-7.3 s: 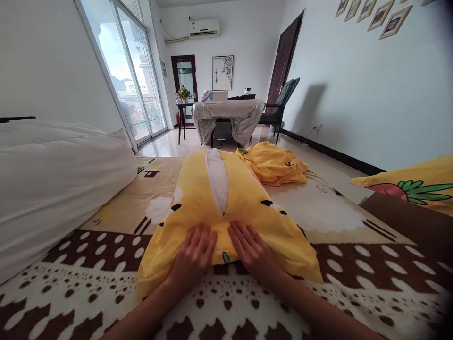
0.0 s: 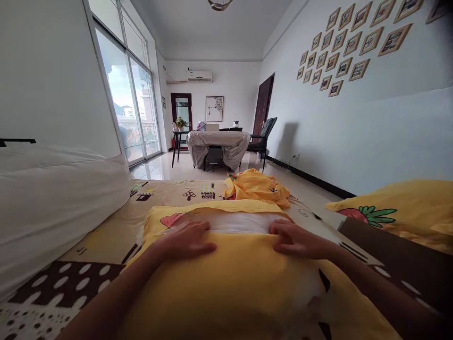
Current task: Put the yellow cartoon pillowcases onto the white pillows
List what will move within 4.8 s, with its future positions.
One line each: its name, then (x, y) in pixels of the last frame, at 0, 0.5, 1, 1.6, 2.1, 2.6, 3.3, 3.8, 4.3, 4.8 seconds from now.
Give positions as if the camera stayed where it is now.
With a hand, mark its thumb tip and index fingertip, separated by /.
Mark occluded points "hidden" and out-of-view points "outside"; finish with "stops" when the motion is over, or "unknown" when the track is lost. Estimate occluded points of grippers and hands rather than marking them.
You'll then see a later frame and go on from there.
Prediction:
yellow cartoon pillowcase with white pillow inside: (230, 264) (224, 263) (226, 262) (230, 267) (228, 264) (231, 265) (221, 243) (223, 237) (225, 239) (228, 229)
left hand: (215, 245)/(210, 239) (205, 221)/(201, 227) (185, 230)/(187, 234) (183, 225)/(184, 225) (182, 216)/(180, 222) (170, 204)/(167, 209) (175, 212)/(175, 214) (170, 212)/(172, 211) (173, 205)/(172, 213) (170, 202)/(174, 209)
right hand: (273, 244)/(274, 241) (253, 223)/(257, 229) (266, 222)/(268, 226) (273, 214)/(273, 214) (288, 211)/(285, 209) (308, 198)/(301, 194) (270, 202)/(266, 196) (180, 217)/(181, 219) (182, 219)/(183, 222) (183, 217)/(179, 216)

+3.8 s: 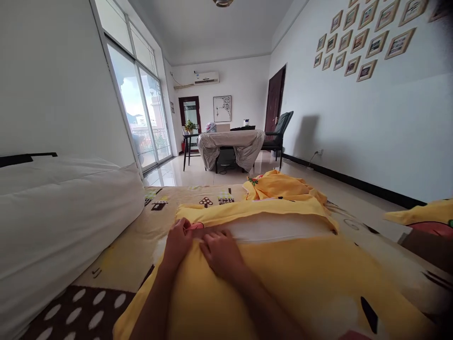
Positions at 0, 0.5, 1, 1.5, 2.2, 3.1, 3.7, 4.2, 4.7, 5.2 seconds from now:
yellow cartoon pillowcase with white pillow inside: (258, 266) (262, 269) (275, 267) (283, 276) (282, 275) (272, 266) (264, 256) (278, 265) (269, 264) (283, 266)
left hand: (188, 230)/(191, 229) (192, 222)/(191, 232) (192, 226)/(197, 235) (202, 249)/(207, 246) (207, 258)/(211, 240) (178, 223)/(181, 220) (187, 225)/(188, 221) (224, 243)/(222, 246) (225, 217)/(225, 220) (231, 216)/(230, 211)
right hand: (201, 239)/(202, 241) (205, 242)/(206, 245) (209, 248)/(204, 245) (212, 256)/(205, 253) (214, 253)/(210, 255) (228, 244)/(229, 252) (327, 233)/(337, 243) (329, 224)/(323, 231) (310, 224)/(306, 229) (316, 227)/(314, 231)

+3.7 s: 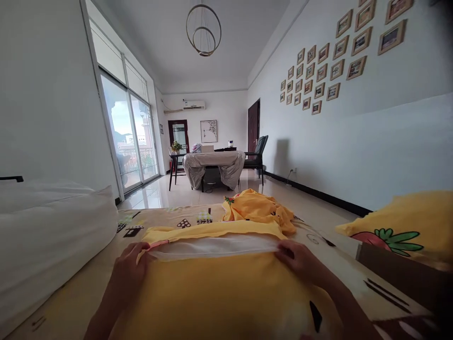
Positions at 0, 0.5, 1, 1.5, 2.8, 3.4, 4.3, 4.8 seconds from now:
yellow cartoon pillowcase with white pillow inside: (219, 279) (231, 286) (227, 287) (237, 287) (215, 290) (214, 292) (214, 293) (215, 295)
left hand: (148, 251)/(152, 247) (183, 268)/(184, 272) (185, 240)/(189, 244) (190, 239)/(194, 234) (273, 262)/(280, 249) (296, 278)/(297, 274) (278, 267)/(284, 270) (289, 271)/(290, 279)
right hand: (275, 250)/(284, 259) (274, 242)/(272, 248) (266, 242)/(265, 247) (270, 245)/(269, 248) (283, 244)/(282, 249) (291, 253)/(290, 259) (286, 252)/(287, 263) (284, 255)/(288, 267)

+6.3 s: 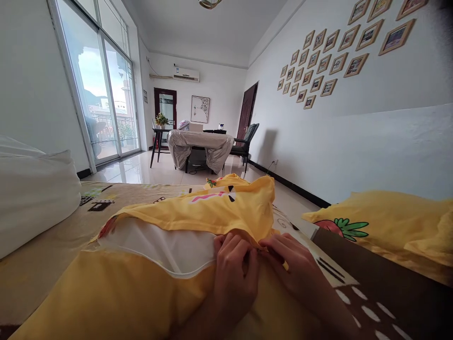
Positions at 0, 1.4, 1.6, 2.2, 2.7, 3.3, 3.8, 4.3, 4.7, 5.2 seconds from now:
left hand: (252, 249)/(256, 263) (255, 251)/(258, 264) (254, 251)/(260, 261) (252, 253)/(254, 263) (262, 252)/(268, 270) (255, 242)/(252, 263) (260, 245)/(259, 264) stops
right hand: (265, 248)/(259, 250) (264, 248)/(265, 261) (264, 247)/(264, 258) (270, 237)/(271, 245) (270, 261)/(269, 273) (269, 263)/(269, 272) (270, 256)/(267, 261) (269, 255)/(267, 265) (273, 261)/(271, 269) (299, 247)/(297, 260)

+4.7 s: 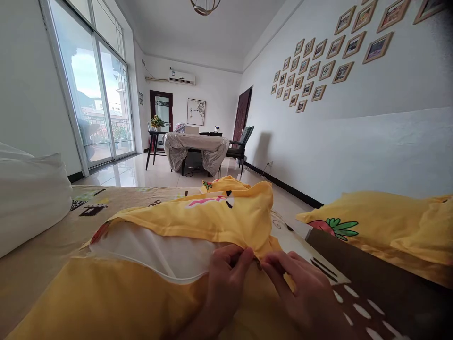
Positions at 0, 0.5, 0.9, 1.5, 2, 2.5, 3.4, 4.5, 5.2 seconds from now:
left hand: (253, 247)/(253, 269) (252, 246)/(252, 269) (247, 242)/(249, 260) (231, 241)/(238, 237) (223, 233)/(232, 222) (232, 250)/(232, 266) (260, 271)/(261, 282) (249, 256)/(254, 270) (240, 249)/(247, 262)
right hand: (266, 263)/(265, 271) (290, 248)/(289, 260) (270, 250)/(261, 241) (264, 250)/(259, 258) (268, 260)/(259, 266) (267, 257)/(257, 261) (267, 261)/(265, 268) (265, 258)/(266, 272) (261, 255)/(256, 257)

